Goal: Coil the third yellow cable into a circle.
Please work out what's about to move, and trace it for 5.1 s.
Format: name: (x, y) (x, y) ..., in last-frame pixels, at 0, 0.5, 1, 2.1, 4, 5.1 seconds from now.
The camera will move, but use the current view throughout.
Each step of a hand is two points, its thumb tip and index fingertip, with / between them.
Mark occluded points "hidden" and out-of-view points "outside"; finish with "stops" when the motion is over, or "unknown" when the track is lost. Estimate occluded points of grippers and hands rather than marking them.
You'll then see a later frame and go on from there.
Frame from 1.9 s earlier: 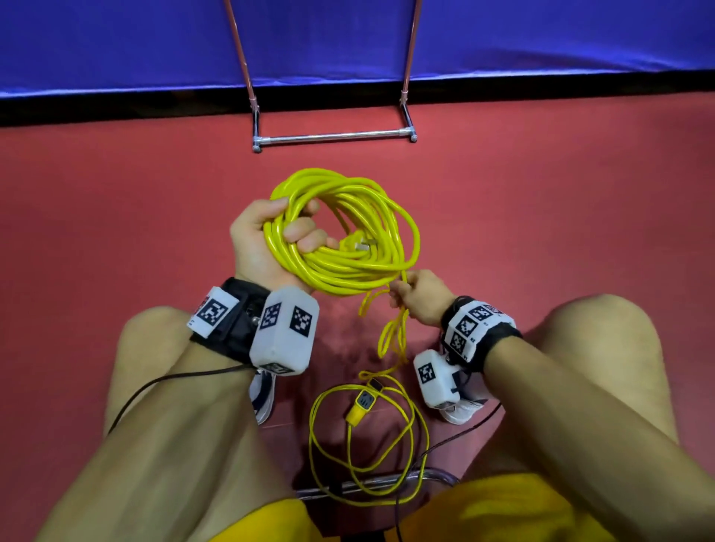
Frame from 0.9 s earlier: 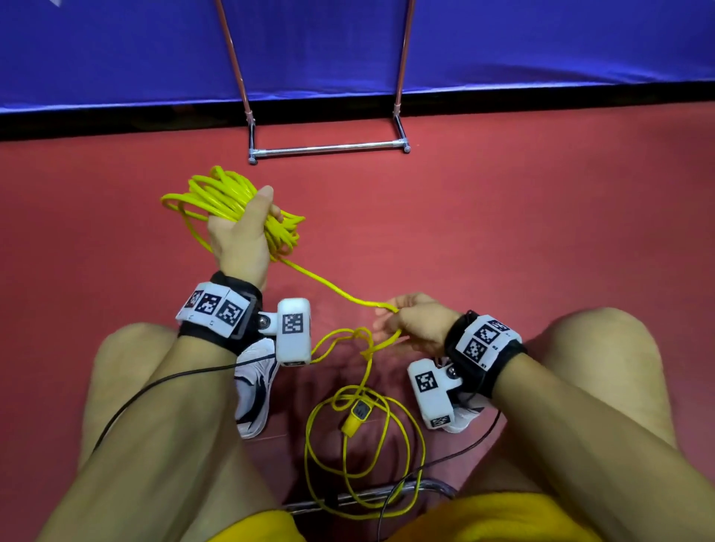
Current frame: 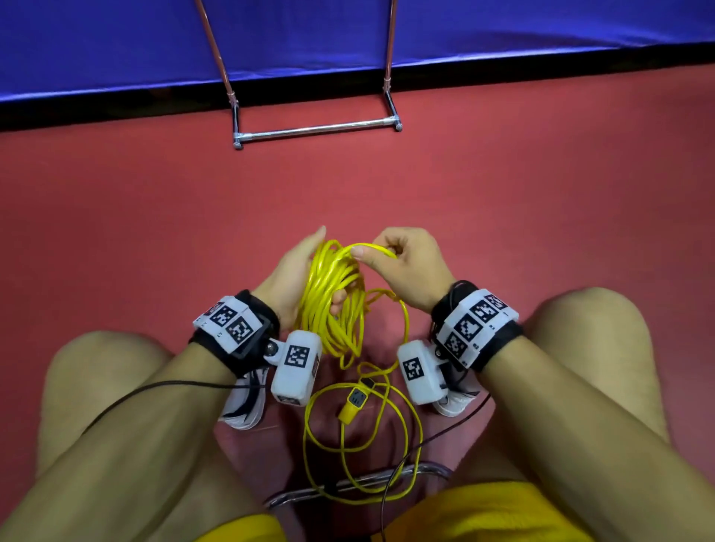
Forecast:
yellow extension cable: (335, 300) (332, 294) (311, 280) (321, 257) (329, 243) (235, 190)
left hand: (335, 228)/(355, 279) (339, 286)/(333, 288) (314, 256)/(312, 272) (277, 238)/(297, 244) (270, 225)/(300, 228) (273, 186)/(277, 206)
right hand: (353, 246)/(377, 265) (360, 272)/(374, 285) (348, 274)/(364, 284) (364, 276)/(367, 278) (350, 271)/(352, 249) (353, 308)/(391, 323)

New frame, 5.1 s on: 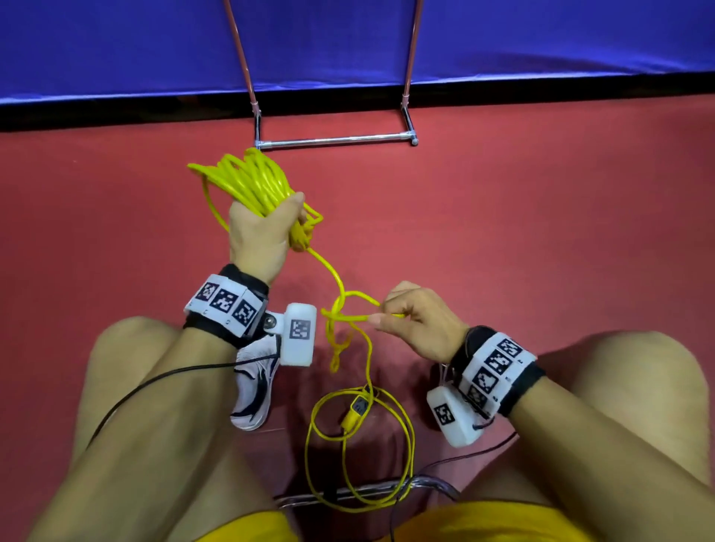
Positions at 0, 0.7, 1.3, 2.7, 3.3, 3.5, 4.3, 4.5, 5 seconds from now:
yellow extension cable: (261, 197) (365, 277) (374, 310) (308, 238) (236, 248) (268, 248) (300, 252) (308, 262) (286, 258)
left hand: (297, 195)/(299, 214) (368, 307)/(386, 282) (374, 326)/(389, 316) (346, 249)/(320, 255) (283, 235)/(253, 244) (319, 245)/(285, 251) (333, 244)/(316, 247) (337, 257)/(332, 262) (331, 257)/(297, 255)
right hand: (366, 315)/(402, 332) (441, 233)/(450, 255) (450, 205)/(453, 244) (331, 290)/(333, 283) (493, 231)/(476, 267) (443, 261)/(449, 264) (354, 282)/(335, 259) (352, 291)/(336, 279) (410, 247)/(444, 275)

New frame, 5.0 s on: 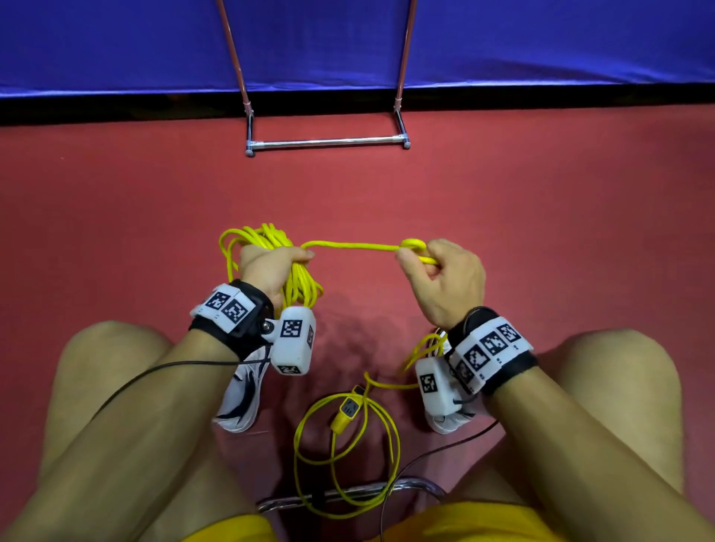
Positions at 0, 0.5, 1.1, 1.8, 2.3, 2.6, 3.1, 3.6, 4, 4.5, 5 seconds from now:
yellow extension cable: (275, 259) (275, 268) (338, 301) (308, 218) (267, 228) (321, 259) (311, 271) (337, 303) (330, 270) (333, 266) (342, 280)
left hand: (321, 259)/(286, 256) (312, 270)/(290, 266) (351, 300)/(348, 301) (267, 198)/(269, 203) (324, 223)/(294, 230) (361, 258)/(335, 278) (328, 298)/(310, 286) (340, 323)/(332, 318) (336, 262)/(330, 266) (343, 259)/(338, 263) (355, 281)/(349, 283)
right hand: (398, 250)/(432, 278) (454, 212)/(464, 257) (409, 229)/(415, 224) (374, 346)/(381, 354) (353, 340)/(337, 329) (359, 304)/(348, 296) (389, 297)/(391, 288) (420, 237)/(416, 239) (399, 285)/(377, 265) (378, 250)/(384, 256) (438, 234)/(423, 203)

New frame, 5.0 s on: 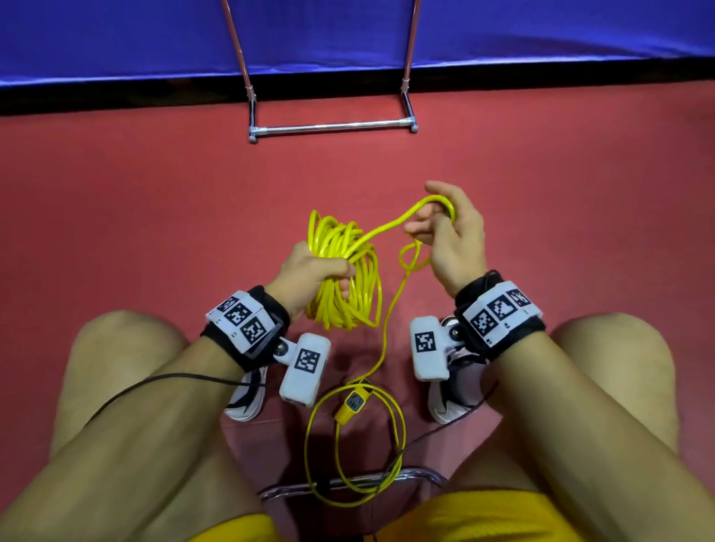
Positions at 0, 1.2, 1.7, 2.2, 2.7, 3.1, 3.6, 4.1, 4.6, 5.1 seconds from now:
yellow extension cable: (342, 273) (288, 225) (233, 208) (348, 312) (348, 298) (343, 285) (331, 263) (318, 253) (367, 328) (353, 265)
left hand: (355, 273)/(349, 276) (265, 192)/(264, 203) (300, 221)/(265, 206) (361, 259)/(358, 306) (358, 293)/(343, 305) (352, 268)/(349, 280) (359, 264)/(360, 265) (339, 260)/(330, 264) (371, 326)/(377, 329) (335, 249)/(328, 254)
right hand: (443, 224)/(428, 191) (356, 322)/(347, 311) (345, 326)/(389, 332) (418, 207)/(439, 241) (394, 247)/(398, 239) (355, 269)/(365, 256) (388, 250)/(371, 244) (399, 245)/(392, 242) (405, 217)/(443, 246) (396, 282)/(407, 299)

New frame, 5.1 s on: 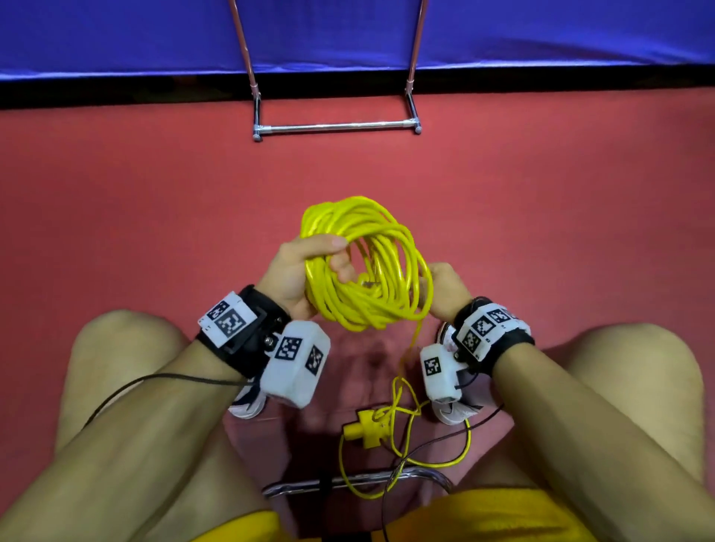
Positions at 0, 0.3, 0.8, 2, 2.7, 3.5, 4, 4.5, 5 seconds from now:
yellow extension cable: (364, 264) (292, 209) (264, 218) (366, 304) (309, 222) (311, 224) (334, 219) (310, 207) (278, 219)
left hand: (349, 247)/(343, 251) (265, 184)/(262, 192) (308, 213)/(293, 229) (373, 308)/(366, 307) (265, 200)/(281, 205) (272, 187)/(283, 193) (286, 188)/(310, 197) (244, 179)/(278, 185) (229, 178)/(240, 197)
right hand: (404, 281)/(415, 298) (389, 334)/(393, 346) (351, 333)/(347, 335) (426, 252)/(417, 238) (404, 296)/(401, 263) (379, 332)/(370, 327) (388, 326)/(358, 306) (397, 290)/(410, 320) (396, 335)/(390, 326)

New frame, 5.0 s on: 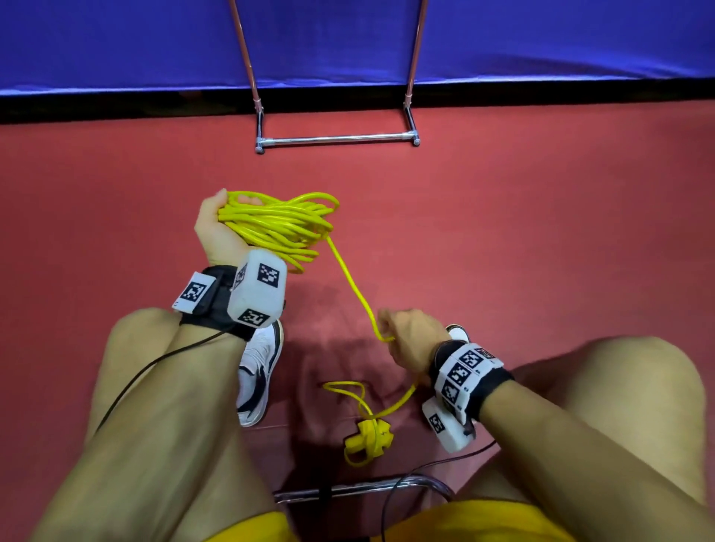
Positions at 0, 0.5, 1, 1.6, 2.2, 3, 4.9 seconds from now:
yellow extension cable: (279, 228) (257, 209) (372, 327) (348, 290) (309, 227) (273, 208) (318, 200)
left hand: (233, 190)/(244, 207) (305, 212)/(278, 214) (387, 269)/(387, 313) (334, 275)/(331, 273) (260, 209)/(282, 206) (222, 184)/(233, 193) (361, 238)/(338, 233)
right hand: (394, 342)/(388, 333) (346, 342)/(350, 349) (371, 264)/(420, 262) (396, 264)/(398, 278) (370, 310)/(379, 309) (395, 309)/(393, 310) (320, 288)/(317, 286)

